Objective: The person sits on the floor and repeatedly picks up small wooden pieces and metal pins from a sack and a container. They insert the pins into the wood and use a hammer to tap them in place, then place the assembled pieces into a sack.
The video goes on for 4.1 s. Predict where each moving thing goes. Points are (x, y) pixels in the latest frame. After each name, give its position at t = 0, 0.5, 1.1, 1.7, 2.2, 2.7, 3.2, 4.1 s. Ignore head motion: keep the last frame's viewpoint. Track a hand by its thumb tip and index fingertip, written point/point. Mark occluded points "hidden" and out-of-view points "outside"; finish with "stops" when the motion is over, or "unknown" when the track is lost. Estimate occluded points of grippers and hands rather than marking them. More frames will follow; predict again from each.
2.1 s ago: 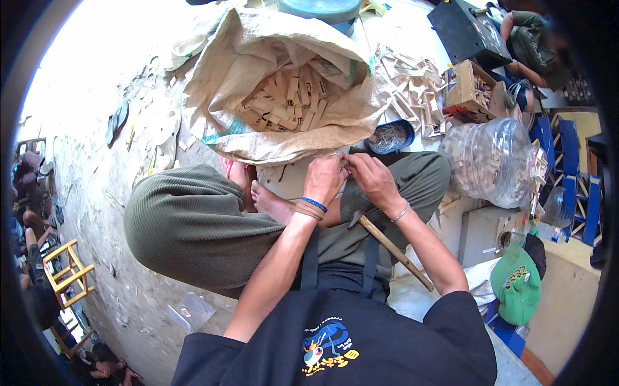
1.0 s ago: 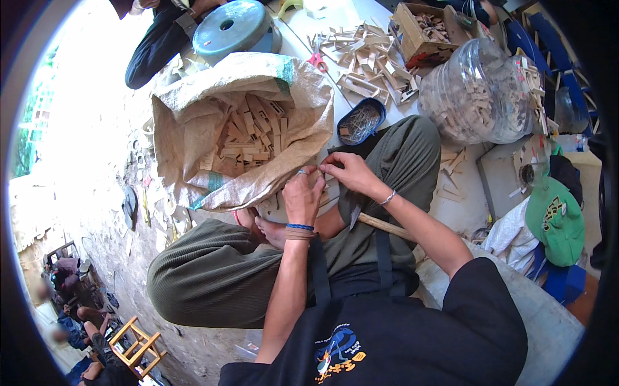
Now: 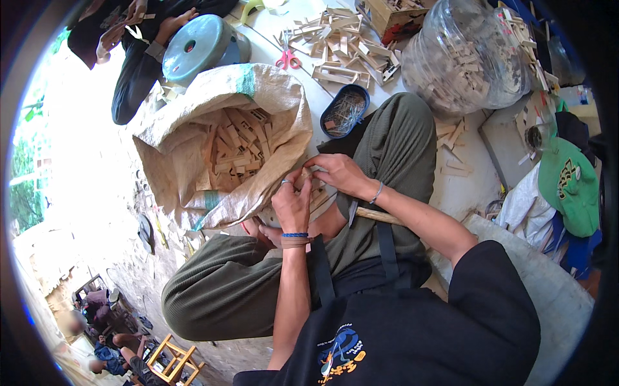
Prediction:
wooden-handled hammer: (383, 217) (383, 217) (383, 217) (383, 217) (383, 217) (383, 217) (383, 217) (391, 206)
left hand: (308, 179)/(299, 169) (308, 178)/(299, 170) (308, 179)/(299, 170) (310, 179)/(301, 170) (313, 179)/(302, 169) (313, 178)/(304, 169) (314, 174)/(311, 169) (316, 173)/(314, 169)
right hand: (316, 175)/(308, 165) (314, 176)/(308, 165) (314, 175)/(308, 165) (312, 171)/(308, 161) (312, 167)/(313, 163) (315, 167)/(316, 162) (318, 164)/(317, 162) (423, 217)/(426, 205)

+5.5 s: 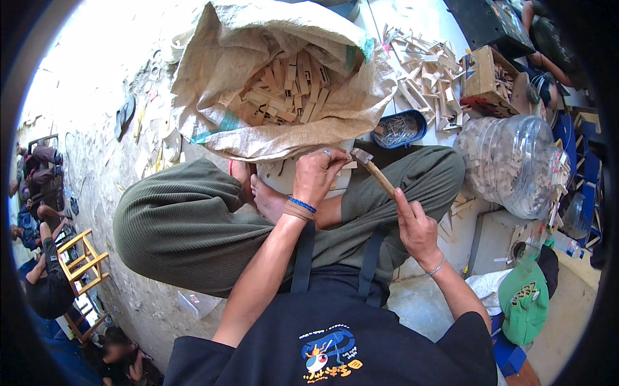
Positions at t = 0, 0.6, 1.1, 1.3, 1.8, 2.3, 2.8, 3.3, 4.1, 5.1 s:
left hand: (344, 162)/(343, 154) (344, 161)/(344, 155) (346, 160)/(344, 154) (348, 162)/(345, 155) (346, 165)/(342, 154) (346, 162)/(341, 146) (348, 163)/(338, 142) stops

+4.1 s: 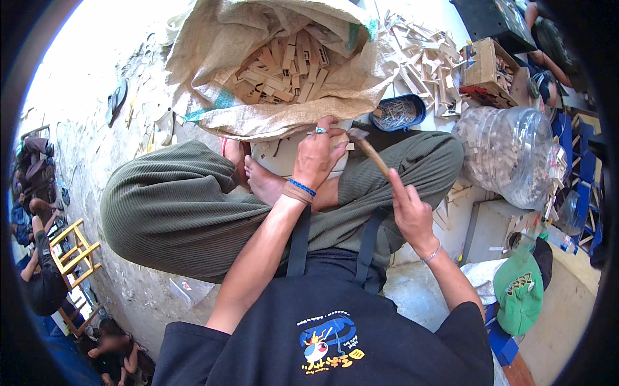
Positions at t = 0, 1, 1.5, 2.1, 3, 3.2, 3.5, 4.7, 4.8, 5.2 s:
wooden-handled hammer: (380, 164) (372, 163) (390, 160) (396, 215) stops
woven sack of wooden pieces: (278, 63) (278, 63) (278, 63) (278, 63) (268, 40) (271, 55) (271, 64) stops
wooden strip assembly: (339, 134) (336, 135) hidden hidden (315, 129) (307, 126) (311, 123) (331, 132) stops
small pale wooden block: (349, 147) (349, 147) (349, 147) (349, 147) (349, 147) (349, 147) (346, 148) (349, 124) (345, 128) (343, 130)
left hand: (345, 144)/(334, 120) (341, 144)/(336, 120) (337, 147)/(337, 126) (310, 143)/(311, 127) (308, 135)/(306, 125) (308, 129)/(307, 120) (315, 128)/(313, 117) (339, 138)/(333, 126) stops
right hand: (394, 195)/(391, 170) (393, 195)/(387, 168) (403, 191)/(403, 165) (410, 223)/(417, 215) (317, 74)/(321, 64) (342, 101)/(342, 90) (353, 156)/(349, 142) (358, 127)/(354, 121) (355, 129)/(352, 124) (352, 131)/(349, 126)

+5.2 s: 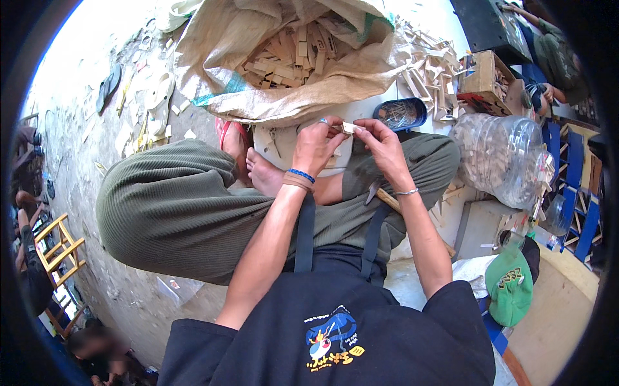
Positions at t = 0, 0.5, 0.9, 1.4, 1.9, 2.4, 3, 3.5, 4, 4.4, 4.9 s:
right hand: (358, 129)/(354, 124) (357, 129)/(354, 125) (357, 128)/(352, 124) (357, 130)/(352, 125) (357, 128)/(352, 123) (356, 129)/(351, 124) (405, 113)/(404, 108) (410, 121)/(412, 109) stops

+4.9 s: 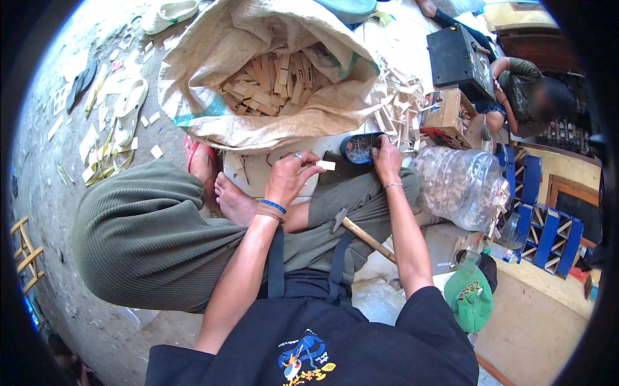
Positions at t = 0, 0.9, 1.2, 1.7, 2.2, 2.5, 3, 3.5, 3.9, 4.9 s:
right hand: (375, 149)/(379, 142) (373, 147)/(377, 139) (373, 144)/(377, 137) (378, 150)/(381, 145) (335, 166)/(331, 160) (328, 163)/(326, 157) (328, 164)/(326, 159) (325, 167)/(325, 160) stops

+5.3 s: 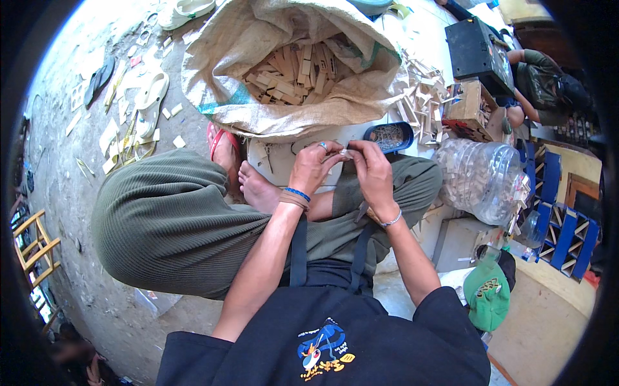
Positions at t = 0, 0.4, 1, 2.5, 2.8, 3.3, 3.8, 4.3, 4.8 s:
wooden-handled hammer: (375, 218) (375, 218) (375, 218) (369, 180) (364, 179) (365, 179) (375, 182) (365, 180) (369, 180)
right hand: (354, 152)/(355, 143) (348, 151)/(345, 149) (348, 150)/(345, 150) (378, 209)/(382, 184) (375, 207)/(377, 183) (375, 208)/(376, 182) (377, 206)/(383, 184) (375, 206)/(377, 183) (375, 208)/(377, 184)

